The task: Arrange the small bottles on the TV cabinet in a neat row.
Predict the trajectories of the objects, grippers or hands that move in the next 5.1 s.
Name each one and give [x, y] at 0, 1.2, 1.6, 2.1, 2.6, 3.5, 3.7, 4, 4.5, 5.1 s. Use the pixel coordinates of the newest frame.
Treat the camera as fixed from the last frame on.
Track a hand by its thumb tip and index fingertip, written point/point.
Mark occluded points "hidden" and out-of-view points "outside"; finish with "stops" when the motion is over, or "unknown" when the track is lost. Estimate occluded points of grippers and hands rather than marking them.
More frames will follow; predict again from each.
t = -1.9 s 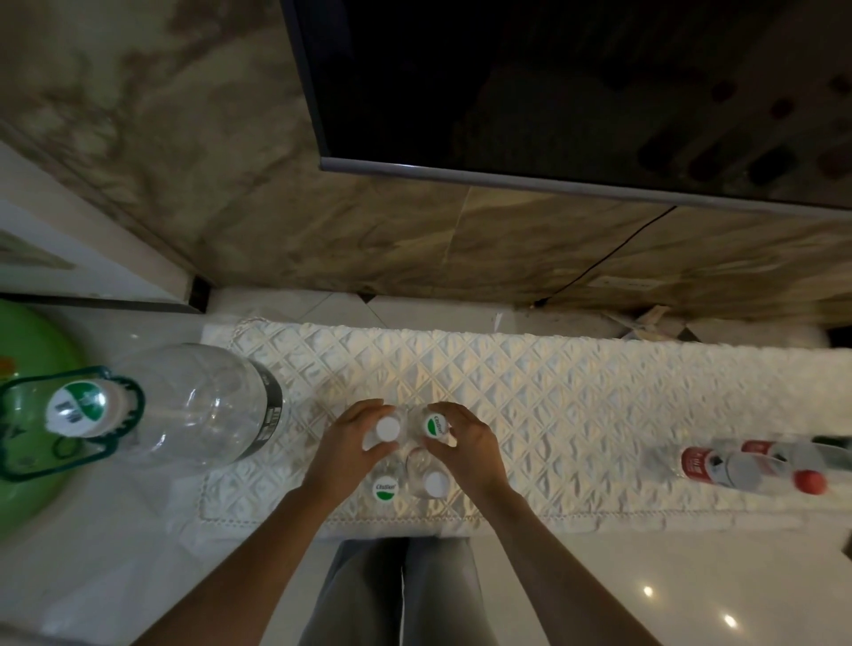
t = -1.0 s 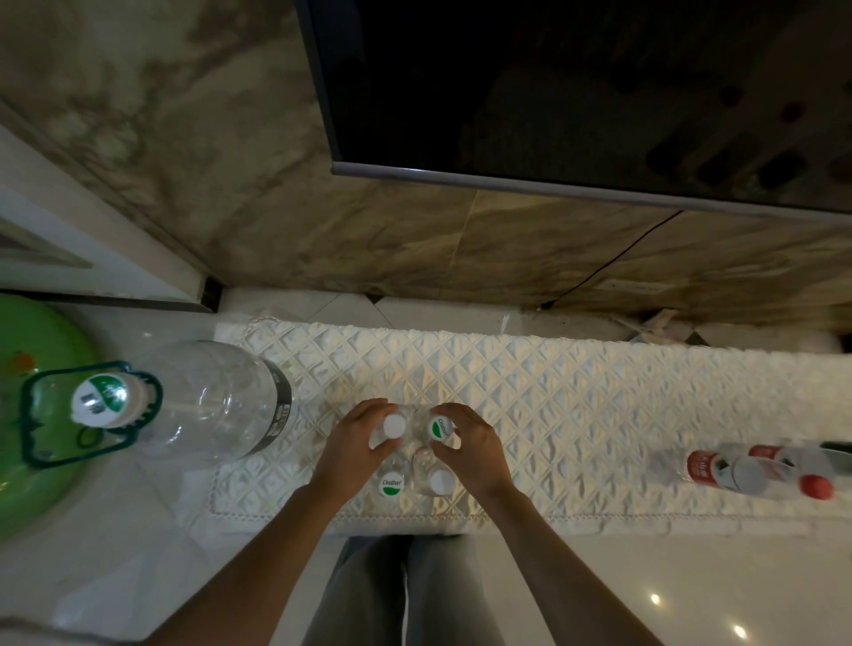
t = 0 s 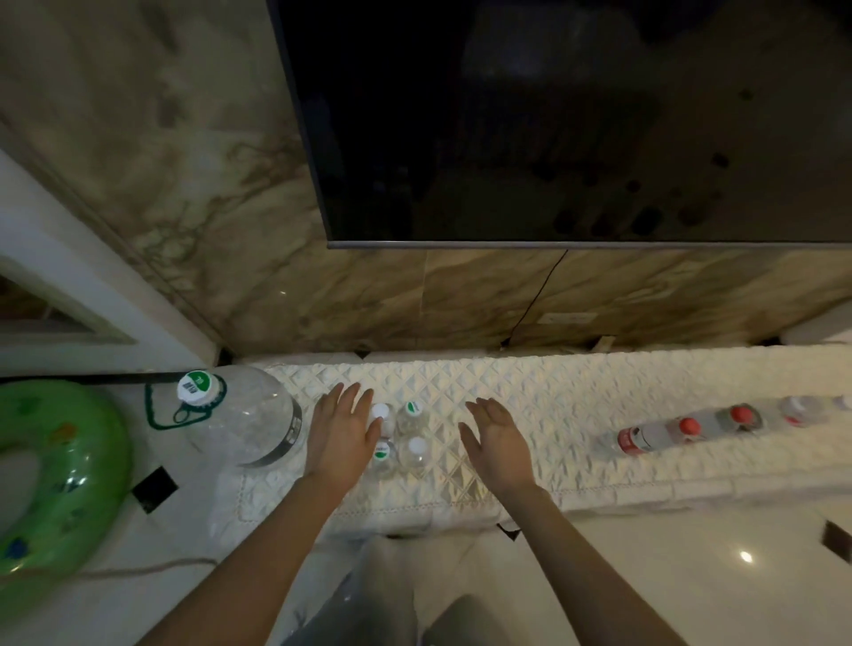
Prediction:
small clear bottle with red cap: [650, 437] [650, 437] [650, 437] [650, 437] [650, 437] [661, 452] [654, 463] [610, 483] [532, 486] [484, 445]
small clear bottle with red cap: [706, 425] [706, 425] [706, 425] [706, 425] [706, 425] [715, 437] [711, 443] [674, 459] [606, 462] [546, 421]
left hand: [374, 420]/[364, 393] [694, 481]/[677, 438] [743, 413]/[722, 378] [736, 401]/[704, 376] [706, 444]/[672, 413] [702, 453]/[673, 429] [701, 468]/[671, 442] [657, 495]/[625, 465] [571, 503]/[545, 467] [514, 452]/[489, 422]
right hand: [463, 422]/[470, 400] [842, 521]/[846, 488] outside [825, 395]/[813, 374] [744, 418]/[737, 389] [743, 450]/[729, 419] [742, 457]/[725, 425] [703, 481]/[689, 443] [628, 489]/[619, 445] [557, 439]/[552, 401]

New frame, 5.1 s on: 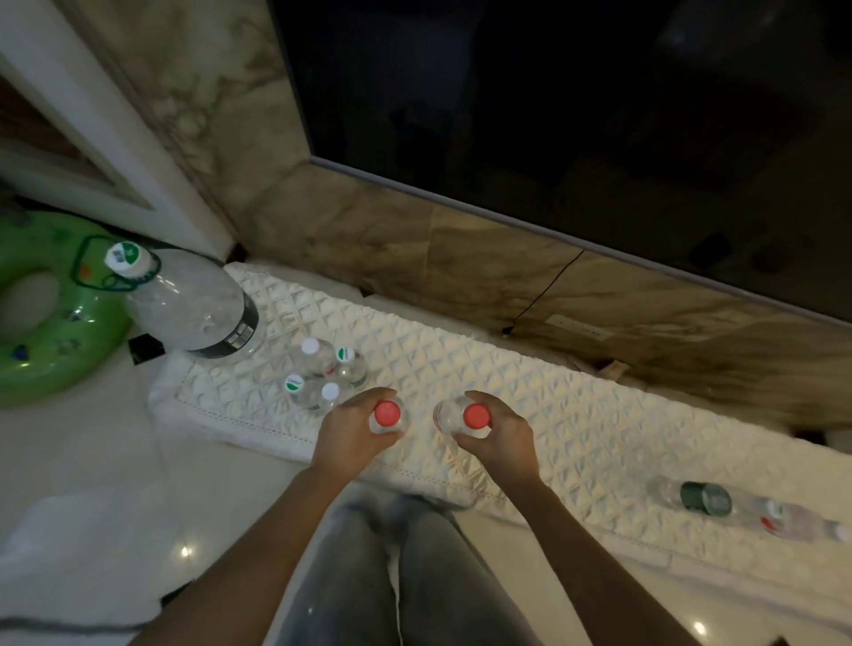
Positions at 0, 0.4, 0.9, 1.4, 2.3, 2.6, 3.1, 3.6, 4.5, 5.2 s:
small clear bottle with red cap: [387, 416] [379, 406] [386, 414] [386, 415] [377, 412] [373, 408] [366, 413] [367, 411] [366, 419] [366, 419]
small clear bottle with red cap: [462, 417] [430, 415] [418, 419] [413, 422] [407, 420] [404, 421] stops
left hand: [401, 433]/[391, 394] [385, 421]/[384, 384] [385, 424]/[394, 394] [387, 418]/[397, 394] [373, 417]/[377, 398] [371, 413]/[373, 397] [362, 420]/[364, 401] [365, 416]/[366, 399] [356, 420]/[356, 400] [403, 472]/[414, 429]
right hand: [451, 437]/[466, 398] [414, 426]/[436, 395] [398, 427]/[419, 400] [402, 431]/[413, 402] [399, 425]/[407, 404] [394, 424]/[404, 404] [388, 426]/[399, 404] [389, 427]/[401, 405] [402, 422]/[419, 408] [503, 526]/[522, 502]

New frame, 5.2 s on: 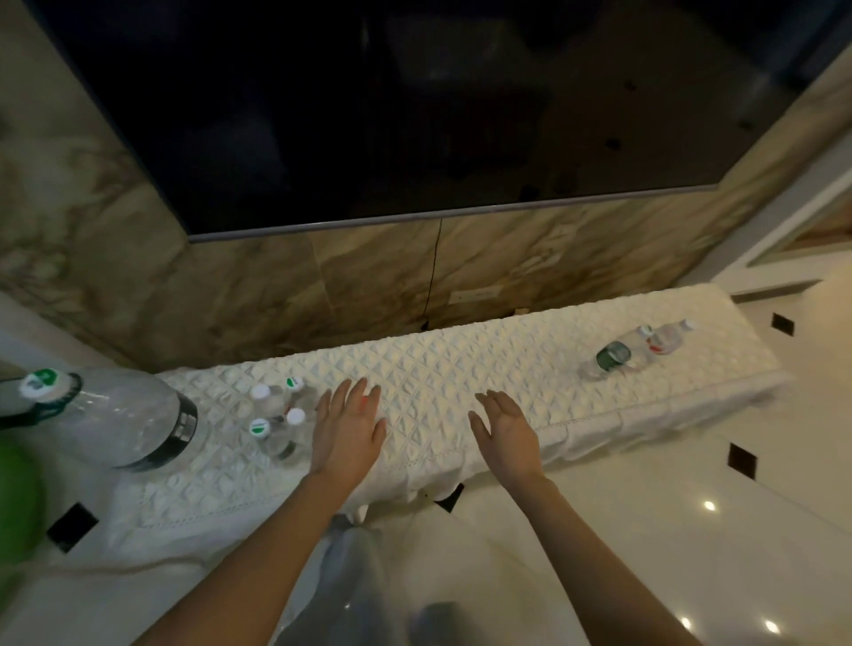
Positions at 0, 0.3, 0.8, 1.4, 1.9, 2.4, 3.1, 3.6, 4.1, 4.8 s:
small green-label bottle with green and white cap: [619, 352] [619, 352] [619, 352] [619, 352] [619, 352] [619, 352] [630, 351] [653, 331] [590, 397] [478, 394]
small red-label bottle with white cap: [667, 338] [667, 338] [667, 338] [667, 338] [667, 338] [667, 338] [669, 339] [682, 316] [630, 343] [534, 343]
left hand: [383, 415]/[376, 383] [487, 443]/[474, 403] [611, 422]/[598, 384] [665, 327]/[643, 306] [681, 318]/[658, 307] [653, 350]/[623, 331] [650, 351]/[633, 328] [688, 330]/[661, 304] [634, 398]/[599, 375] [514, 400]/[477, 372]
right hand: [474, 412]/[480, 393] [572, 458]/[576, 429] [685, 440]/[689, 418] [734, 336]/[737, 325] [749, 307]/[744, 297] [689, 338]/[684, 315] [681, 348]/[673, 322] [705, 326]/[688, 297] [654, 361]/[636, 324] [546, 365]/[534, 323]

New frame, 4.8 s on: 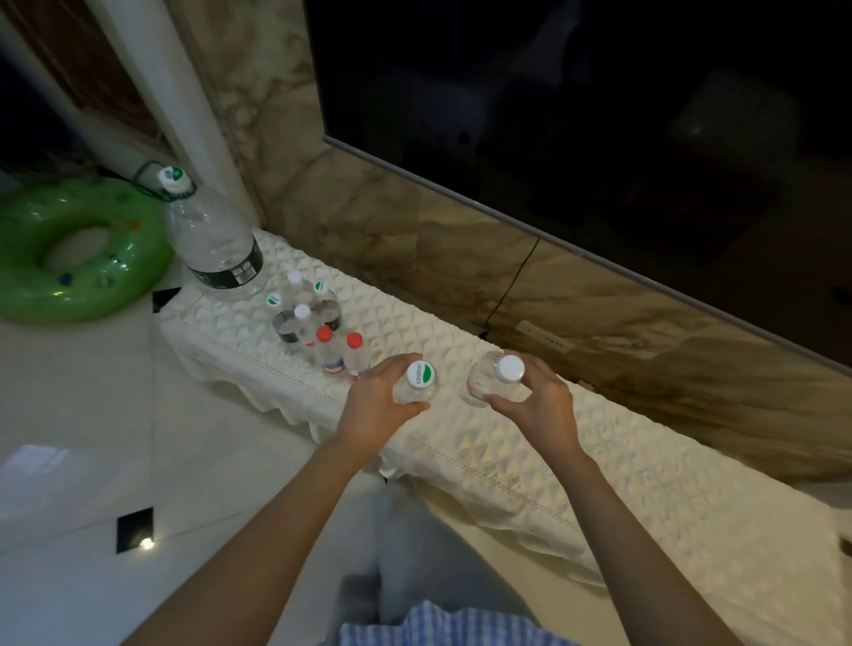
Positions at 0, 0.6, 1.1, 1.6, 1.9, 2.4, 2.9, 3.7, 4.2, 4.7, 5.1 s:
small green-label bottle with green and white cap: [415, 381] [400, 296] [362, 282] [355, 298] [357, 307] [356, 318] [353, 318] [349, 311] stops
small red-label bottle with white cap: [497, 377] [460, 297] [412, 294] [384, 310] [381, 315] [378, 328] [375, 328] [372, 325] stops
left hand: [430, 403]/[418, 357] [407, 306]/[405, 270] [360, 288]/[365, 261] [353, 299]/[361, 275] [354, 306]/[363, 284] [344, 326]/[355, 301] [356, 311]/[366, 298] [345, 307]/[353, 296] stops
right hand: [482, 397]/[502, 356] [449, 308]/[467, 277] [395, 300]/[418, 273] [369, 314]/[389, 291] [369, 317]/[386, 297] [367, 331]/[383, 311] [362, 327]/[380, 311] [365, 323]/[376, 311] stops

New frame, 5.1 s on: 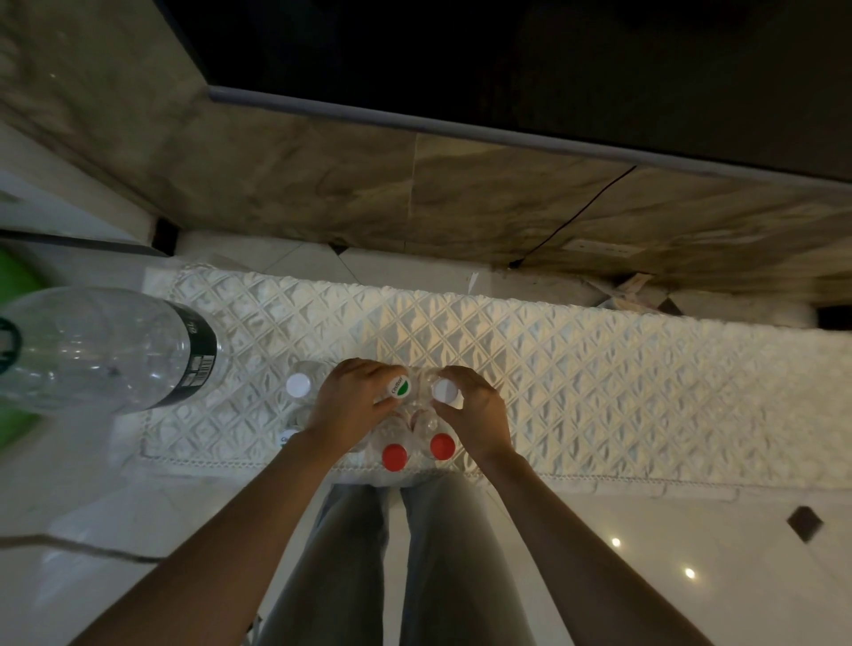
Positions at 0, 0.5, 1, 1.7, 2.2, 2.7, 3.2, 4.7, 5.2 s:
left hand: [399, 402]/[399, 371] [365, 434]/[361, 392] [383, 482]/[381, 438] [390, 467]/[388, 443] [389, 463]/[391, 439] [393, 466]/[390, 432] [359, 470]/[355, 433] [312, 457]/[310, 421] [344, 454]/[345, 423]
right hand: [433, 402]/[439, 375] [446, 418]/[460, 384] [424, 464]/[435, 427] [429, 461]/[438, 429] [430, 459]/[439, 427] [431, 458]/[440, 426] [427, 465]/[439, 425] [351, 446]/[355, 409] [392, 451]/[390, 427]

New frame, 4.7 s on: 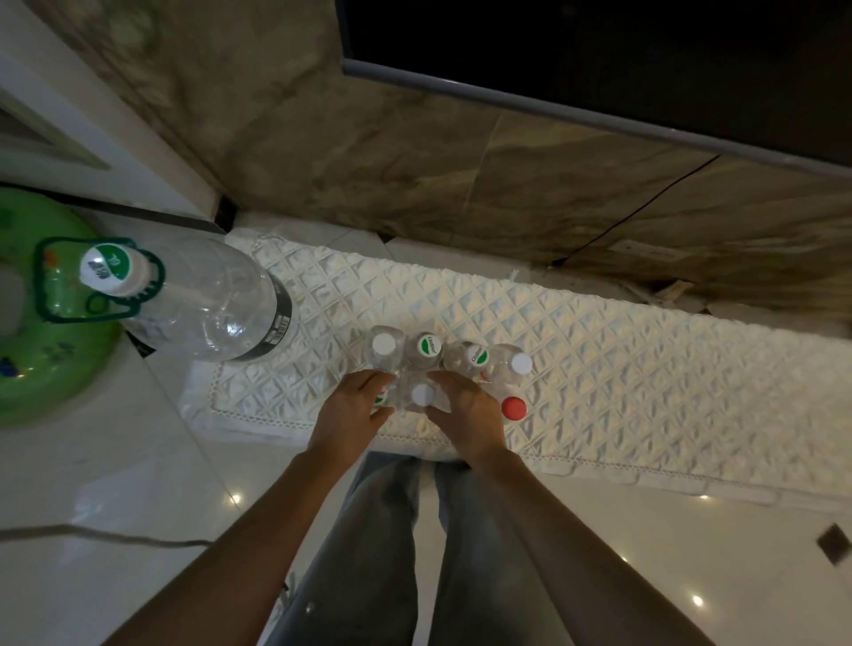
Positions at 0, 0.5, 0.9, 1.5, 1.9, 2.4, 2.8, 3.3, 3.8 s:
left hand: [390, 411]/[390, 378] [420, 411]/[422, 382] [422, 413]/[422, 383] [465, 432]/[464, 395] [463, 419]/[465, 391] [466, 423]/[464, 391] [473, 381]/[477, 345] [465, 376]/[469, 351] [462, 381]/[467, 354]
right hand: [427, 404]/[431, 371] [463, 413]/[460, 392] [459, 408]/[462, 384] [504, 421]/[516, 394] [499, 420]/[508, 393] [495, 419]/[510, 391] [512, 379]/[533, 348] [507, 378]/[511, 352] [503, 380]/[511, 353]

